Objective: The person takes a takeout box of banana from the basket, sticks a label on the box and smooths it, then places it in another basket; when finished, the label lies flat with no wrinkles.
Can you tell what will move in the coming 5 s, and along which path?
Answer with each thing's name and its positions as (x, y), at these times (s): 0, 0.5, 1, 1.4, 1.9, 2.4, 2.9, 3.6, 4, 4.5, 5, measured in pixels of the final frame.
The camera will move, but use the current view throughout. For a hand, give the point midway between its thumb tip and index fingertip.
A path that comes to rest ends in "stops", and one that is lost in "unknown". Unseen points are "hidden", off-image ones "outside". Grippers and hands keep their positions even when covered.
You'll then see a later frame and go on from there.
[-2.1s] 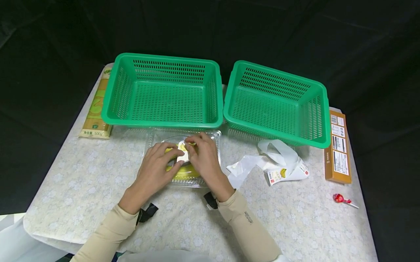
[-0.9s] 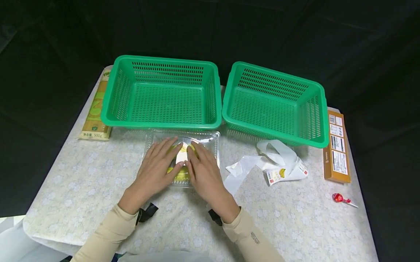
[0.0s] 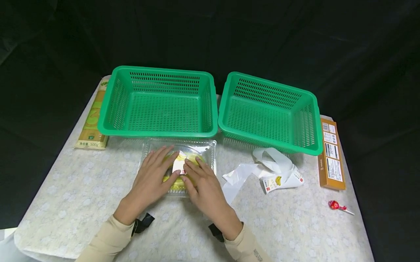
clear plastic box of bananas with label: (178, 167) (178, 168) (178, 168) (178, 168) (194, 174) (200, 175) (210, 175) (211, 159) (212, 145) (212, 138) (228, 125)
left hand: (187, 159) (158, 150) (157, 150) (158, 151) (173, 155) (179, 155) (184, 157) (186, 143) (187, 128) (190, 126) (203, 130)
right hand: (193, 169) (216, 160) (217, 160) (218, 161) (234, 169) (241, 171) (255, 174) (257, 156) (258, 144) (259, 138) (272, 124)

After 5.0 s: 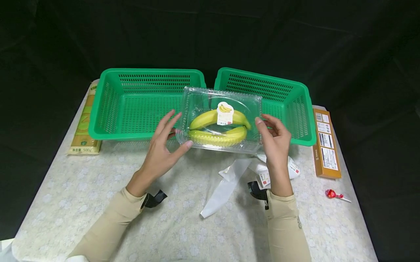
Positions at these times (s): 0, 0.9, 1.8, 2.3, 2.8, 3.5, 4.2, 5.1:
clear plastic box of bananas with label: (220, 122) (226, 113) (235, 106) (241, 104) (245, 103) (252, 106) (252, 108) (249, 112)
left hand: (195, 128) (203, 120) (212, 111) (217, 108) (221, 106) (228, 109) (230, 112) (234, 119)
right hand: (264, 118) (268, 117) (276, 111) (281, 110) (284, 109) (289, 113) (288, 113) (282, 115)

